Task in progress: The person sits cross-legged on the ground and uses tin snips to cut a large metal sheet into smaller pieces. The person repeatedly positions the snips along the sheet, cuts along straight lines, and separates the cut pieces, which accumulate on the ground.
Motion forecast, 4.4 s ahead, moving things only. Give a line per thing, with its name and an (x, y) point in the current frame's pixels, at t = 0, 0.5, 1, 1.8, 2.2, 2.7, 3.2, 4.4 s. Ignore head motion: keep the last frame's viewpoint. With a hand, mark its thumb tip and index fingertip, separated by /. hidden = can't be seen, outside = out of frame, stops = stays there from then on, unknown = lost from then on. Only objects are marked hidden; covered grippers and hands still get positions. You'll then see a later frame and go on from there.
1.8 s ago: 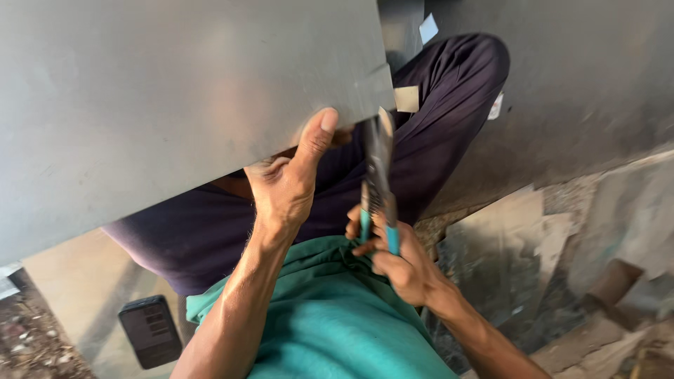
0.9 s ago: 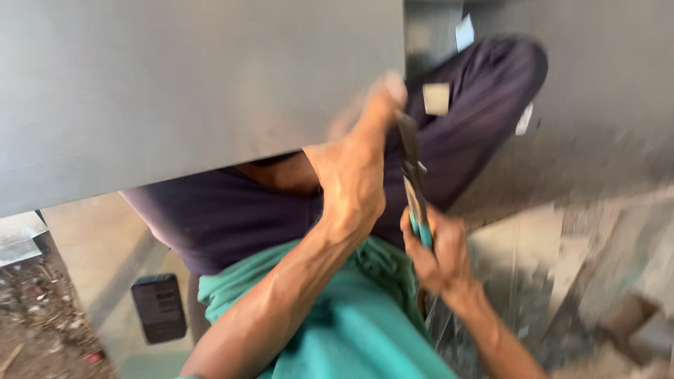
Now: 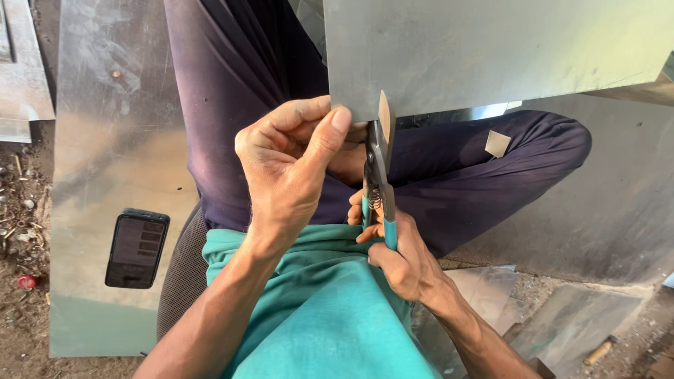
tin snips with teal handles: (379, 177) (389, 166) (457, 205) (446, 176) (458, 192) (477, 192) (362, 188) (438, 190)
large grey metal sheet: (495, 47) (495, 42) (403, 27) (436, 56) (393, 23) (405, 22) (448, 45) (354, 42)
left hand: (339, 116)/(344, 104) (346, 89)/(347, 86) (460, 101)/(439, 112) (503, 135)/(489, 130) (543, 119)/(498, 94) (272, 71)/(265, 47) (284, 134)/(288, 115) (441, 123)/(431, 121)
right hand: (378, 255)/(354, 210) (384, 232)/(375, 230) (426, 267)/(411, 224) (417, 229)/(408, 225) (447, 228)/(441, 223) (443, 243)/(433, 238) (373, 277)/(343, 230) (411, 258)/(401, 216)

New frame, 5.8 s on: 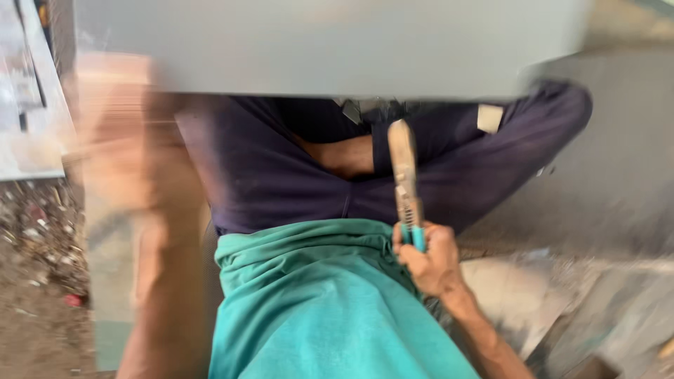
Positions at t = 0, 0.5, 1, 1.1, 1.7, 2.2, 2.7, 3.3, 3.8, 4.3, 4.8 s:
tin snips with teal handles: (406, 189) (347, 160) (362, 163) (362, 165) (432, 171) (429, 166) (426, 199) (409, 166) (407, 170) (430, 178) (348, 166)
large grey metal sheet: (353, 44) (262, 39) (295, 31) (346, 45) (461, 34) (461, 50) (388, 15) outside hidden hidden hidden
left hand: (156, 42)/(182, 56) (279, 92)/(285, 83) (299, 60)/(302, 74) (308, 17)/(305, 57) (468, 100)/(454, 92) (453, 118)/(444, 112) (473, 119)/(452, 108) (76, 133)/(107, 125) outside unknown
right hand: (400, 246)/(394, 244) (348, 241)/(326, 197) (364, 226)/(356, 229) (368, 229)/(363, 231) (405, 239)/(391, 194) (403, 220)/(394, 209) (419, 231)/(417, 228) (403, 220)/(396, 215) (399, 226)/(391, 217) (412, 235)/(405, 235) (355, 241)/(329, 203)

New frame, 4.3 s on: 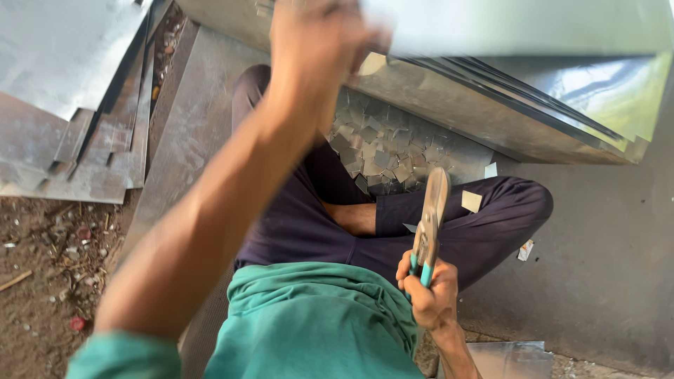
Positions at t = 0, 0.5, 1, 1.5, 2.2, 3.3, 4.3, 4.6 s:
tin snips with teal handles: (429, 230) (361, 209) (362, 196) (388, 223) (426, 232) (401, 233) (386, 211) (434, 228)
large grey metal sheet: (453, 61) (418, 91) (408, 96) (363, 99) (366, 126) (444, 116) (445, 136) (369, 95)
right hand: (410, 278)/(404, 277) (360, 271)/(342, 239) (359, 248)/(351, 237) (394, 264)/(382, 239) (407, 275)/(401, 253) (395, 279)/(384, 266) (385, 261)/(383, 262) (409, 278)/(399, 245)

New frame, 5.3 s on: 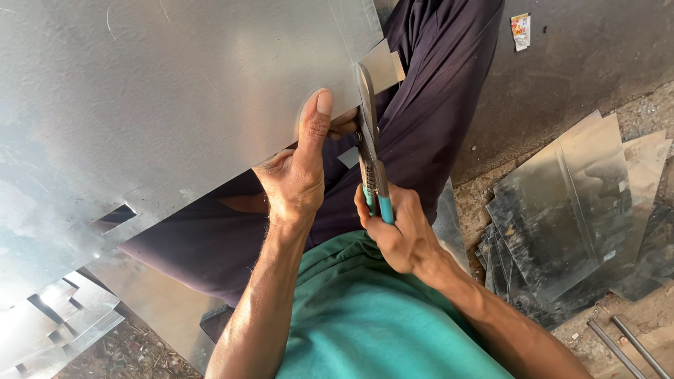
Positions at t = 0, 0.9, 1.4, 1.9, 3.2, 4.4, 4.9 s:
tin snips with teal handles: (371, 149) (404, 156) (277, 202) (263, 184) (362, 167) (299, 180) (307, 171)
large grey metal sheet: (168, 100) (110, 105) (132, 86) (107, 101) (179, 120) (239, 68) (235, 73)
left hand: (324, 105)/(324, 99) outside (113, 208)/(125, 188) (122, 206)/(135, 191) (318, 123)/(318, 119) (191, 171)/(198, 156) (189, 160)/(198, 152)
right hand: (371, 219)/(362, 210) (404, 215)/(398, 215) (314, 271)/(285, 240) (295, 244)/(285, 236) (359, 226)/(354, 224) (326, 249)/(302, 220) (329, 229)/(324, 227)

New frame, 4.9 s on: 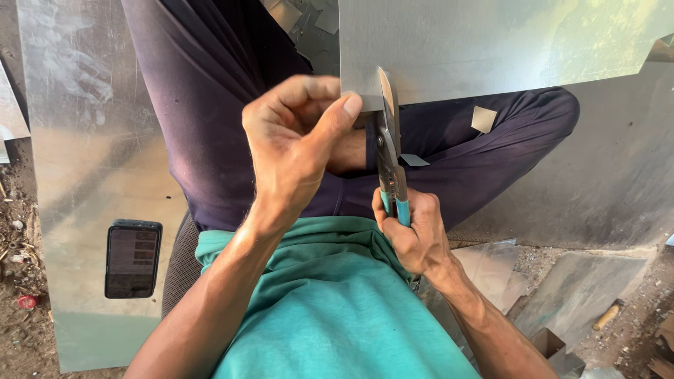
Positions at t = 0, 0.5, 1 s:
tin snips with teal handles: (390, 156) (430, 177) (434, 159)
large grey metal sheet: (500, 44) outside (383, 10)
left hand: (350, 89)/(349, 84) (419, 58)/(394, 80) (476, 106)/(464, 96)
right hand: (388, 219)/(379, 216) (412, 237)/(397, 202) (408, 224)/(401, 185)

